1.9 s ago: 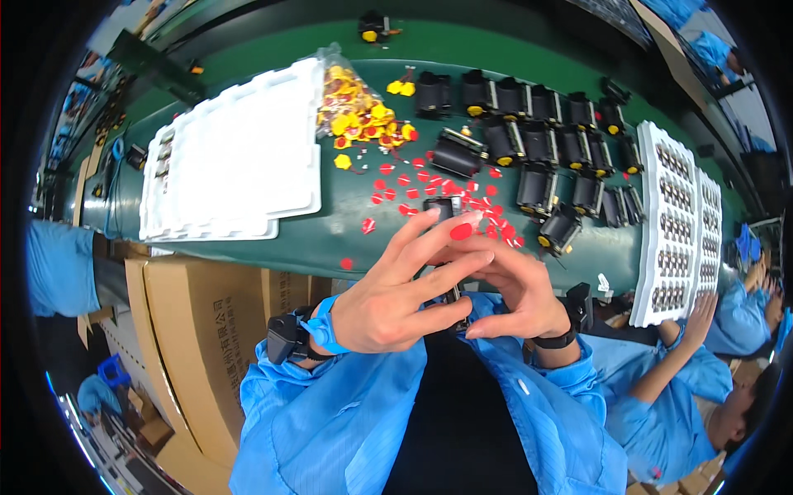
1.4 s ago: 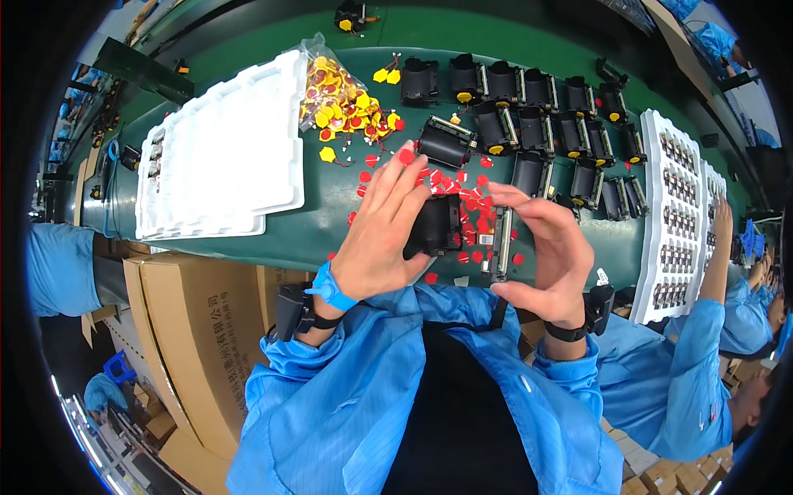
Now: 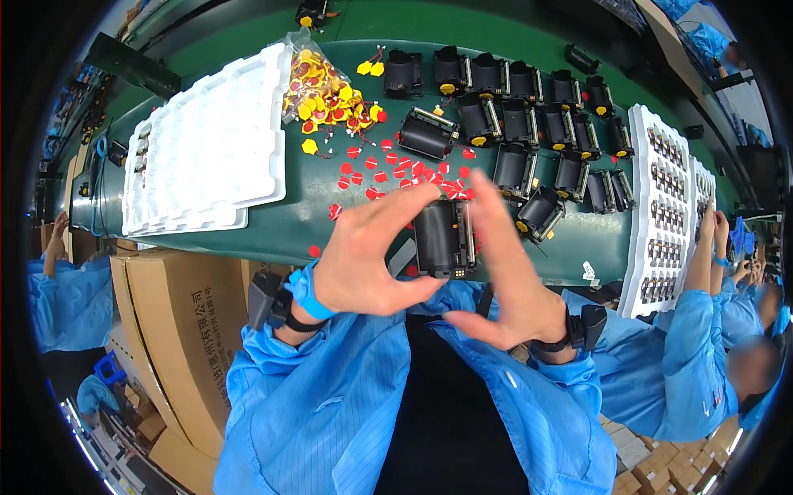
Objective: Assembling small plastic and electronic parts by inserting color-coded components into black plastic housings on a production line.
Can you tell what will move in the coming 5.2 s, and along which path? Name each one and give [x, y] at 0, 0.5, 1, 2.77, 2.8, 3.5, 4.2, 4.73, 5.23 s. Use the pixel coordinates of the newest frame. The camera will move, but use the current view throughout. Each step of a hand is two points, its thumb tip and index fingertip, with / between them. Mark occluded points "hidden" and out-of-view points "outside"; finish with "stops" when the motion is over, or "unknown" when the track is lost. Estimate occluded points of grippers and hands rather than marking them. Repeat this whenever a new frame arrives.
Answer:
black plastic housing: [439, 238] [467, 243] [457, 248] [431, 268] [432, 268] outside outside stops
printer head mechanism: [466, 235] [498, 237] [485, 245] [453, 260] [454, 259] outside outside stops
white plastic tray: [211, 141] [211, 141] [211, 141] [211, 141] [211, 141] [211, 141] [197, 149] [183, 159] [183, 159]
yellow wired speaker: [310, 146] [310, 146] [310, 146] [310, 146] [310, 146] [310, 146] [310, 146] [309, 146] [346, 189]
left hand: [431, 279]/[439, 196] [461, 245]/[470, 199] [448, 245]/[459, 214] [436, 269]/[448, 229] [435, 270]/[449, 227] [318, 230]/[290, 194] [281, 176]/[248, 150] [308, 170]/[297, 144] [345, 195]/[338, 188]
right hand: [446, 308]/[454, 213] [485, 249]/[487, 226] [469, 259]/[486, 236] [451, 269]/[461, 270] [447, 268]/[458, 269] [486, 4]/[493, 13] [476, 4]/[491, 24] [462, 305]/[465, 301] [438, 260]/[439, 255]

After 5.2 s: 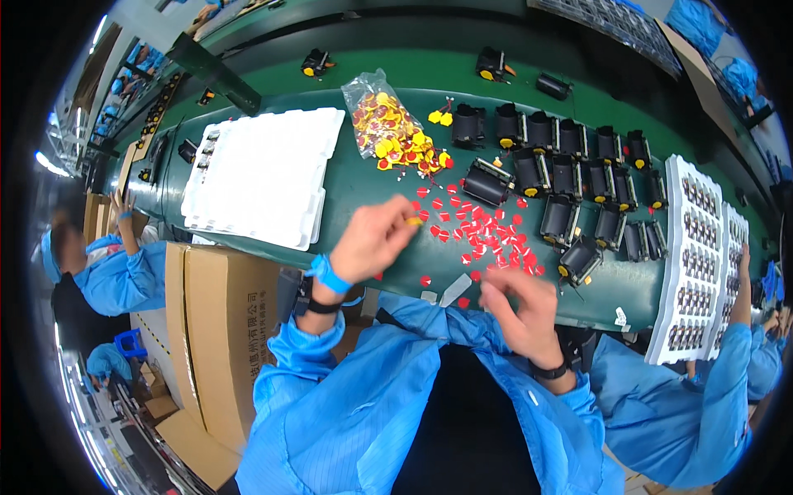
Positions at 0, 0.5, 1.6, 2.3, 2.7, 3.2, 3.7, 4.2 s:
yellow wired speaker: [414, 222] [509, 276] [554, 294] [591, 261] [527, 247] [529, 259] [505, 305] [521, 306]
black plastic housing: [553, 87] [553, 87] [553, 87] [561, 211] [529, 232] [529, 220] [519, 282] [529, 276]
left hand: [411, 227]/[406, 220] [498, 289]/[502, 288] [510, 92]/[492, 89] [555, 228]/[555, 214] [516, 261]/[530, 230] [522, 278]/[539, 243] [485, 295]/[488, 282] [505, 313]/[517, 297]
right hand: [487, 292]/[489, 288] [522, 270]/[506, 291] [560, 296]/[550, 307] [599, 265]/[584, 260] [536, 253]/[540, 254] [529, 263]/[542, 265] [497, 303]/[543, 244] [518, 314]/[546, 249]

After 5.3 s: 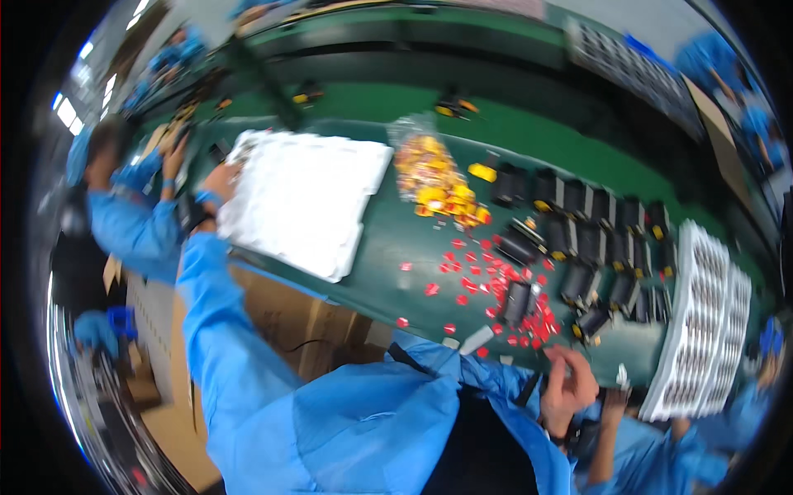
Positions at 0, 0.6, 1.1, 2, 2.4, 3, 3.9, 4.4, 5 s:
black plastic housing: [518, 303] [518, 303] [518, 303] [518, 303] [515, 304] [543, 338] [526, 326] [535, 332] [533, 327]
printer head mechanism: [233, 171] [231, 172] [229, 172] [518, 400] [575, 348] [584, 350] [552, 340] [564, 325] [560, 336]
left hand: [232, 182]/[240, 169] [218, 177]/[218, 160] [222, 173]/[219, 159] [491, 399]/[509, 391] [496, 324]/[518, 271] [503, 359]/[560, 303] [521, 356]/[550, 290] [525, 360]/[560, 306] [538, 329]/[551, 304]
right hand: [560, 359]/[560, 353] [528, 346]/[533, 341] [533, 348]/[537, 342] [495, 420]/[520, 357] [549, 373]/[581, 323] [559, 382]/[606, 314] [530, 384]/[542, 320] [546, 333]/[547, 323] [542, 344]/[552, 328]

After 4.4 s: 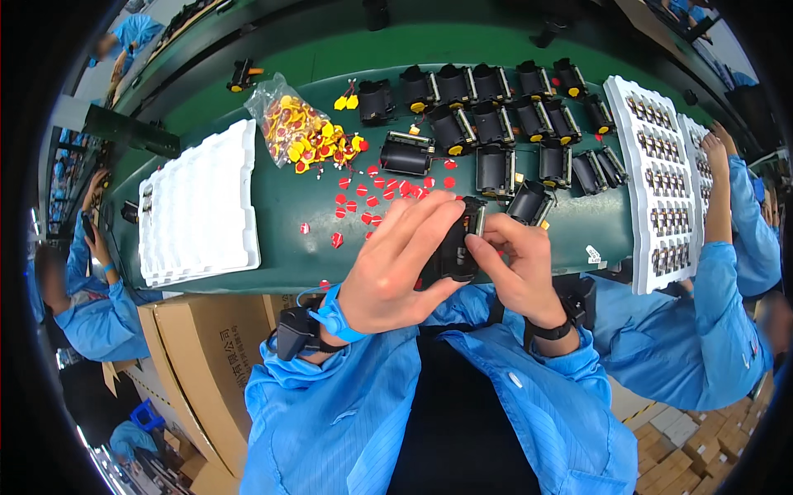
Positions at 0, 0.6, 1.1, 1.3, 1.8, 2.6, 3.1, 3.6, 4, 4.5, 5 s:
black plastic housing: [452, 245] [442, 240] [439, 261] [402, 146] [461, 31] [361, 35] stops
printer head mechanism: [477, 225] [472, 239] [466, 252] [430, 131] [476, 27] [374, 34] stops
yellow wired speaker: hidden hidden hidden hidden hidden hidden [292, 156] [370, 279] [415, 281] [413, 265] [460, 247]
left hand: [455, 281]/[458, 206] [449, 241]/[450, 207] [441, 252]/[444, 219] [398, 227]/[344, 166] [280, 242]/[278, 239] [310, 159]/[304, 149] [297, 172]/[292, 163] [362, 281]/[363, 273] [407, 275]/[400, 272] [402, 268]/[406, 265] [448, 256]/[457, 256]
right hand: [470, 242]/[467, 229] [466, 256]/[469, 234] [455, 269]/[473, 269] [426, 141]/[454, 144] [462, 18]/[486, 27] [482, 293]/[481, 292] [459, 290]/[462, 290] [387, 299]/[388, 273] [431, 284]/[422, 298] [431, 260]/[420, 277] [472, 245]/[461, 263]

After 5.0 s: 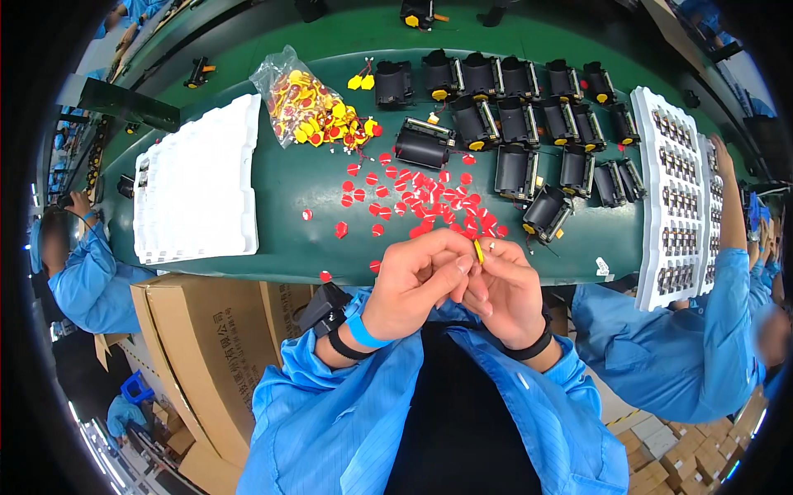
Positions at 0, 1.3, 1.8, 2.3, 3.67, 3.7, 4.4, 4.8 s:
yellow wired speaker: [478, 251] [554, 251] [490, 236] [459, 236] hidden hidden hidden hidden
black plastic housing: [310, 9] [306, 8] [456, 133] [460, 216] [463, 231] [458, 230] [433, 228] [433, 228]
printer head mechanism: [143, 181] [143, 181] [143, 181] [143, 181] [143, 181] [143, 181] [163, 164] [168, 139]
left hand: [466, 260]/[475, 261] [304, 4]/outside [439, 163]/[422, 142] [452, 254]/[463, 216] [434, 268]/[444, 237] [434, 261]/[445, 225] [157, 176]/[163, 152] [163, 152]/[166, 139]
right hand: [491, 249]/[477, 267] [569, 256]/[558, 270] [510, 242]/[500, 244] [475, 243]/[482, 240] [467, 262]/[464, 217] [470, 252]/[468, 215] [487, 277]/[490, 256] [504, 253]/[497, 241]

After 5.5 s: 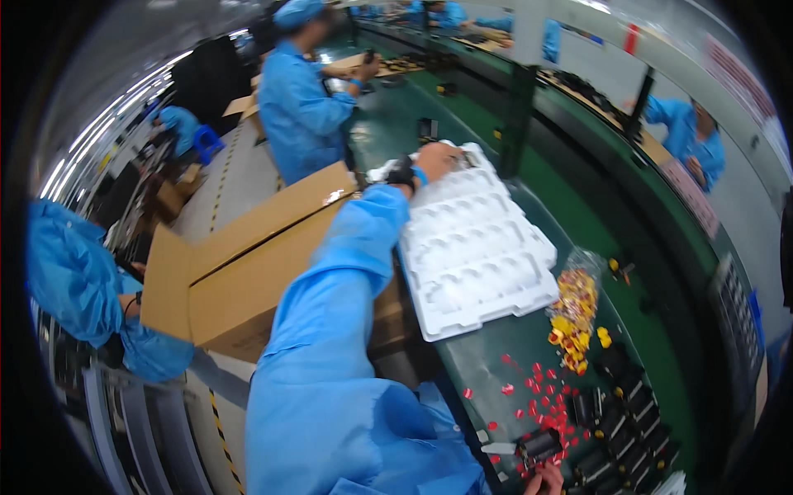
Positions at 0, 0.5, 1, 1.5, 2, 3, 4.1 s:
black plastic housing: [540, 447] [540, 447] [540, 447] [540, 447] [543, 466] [546, 463] [546, 474]
printer head mechanism: [458, 158] [457, 148] [507, 491] outside [566, 486] [562, 476] [568, 482]
left hand: [451, 160]/[461, 154] [455, 143]/[451, 149] [491, 486]/[503, 482] [508, 456]/[561, 446] [509, 463]/[557, 456] [518, 467]/[563, 451] [533, 470]/[570, 446]
right hand: [538, 477]/[544, 470] [563, 460]/[571, 453] outside/[539, 465] outside outside/[576, 483] [527, 492]/[564, 469] [550, 479]/[561, 466]

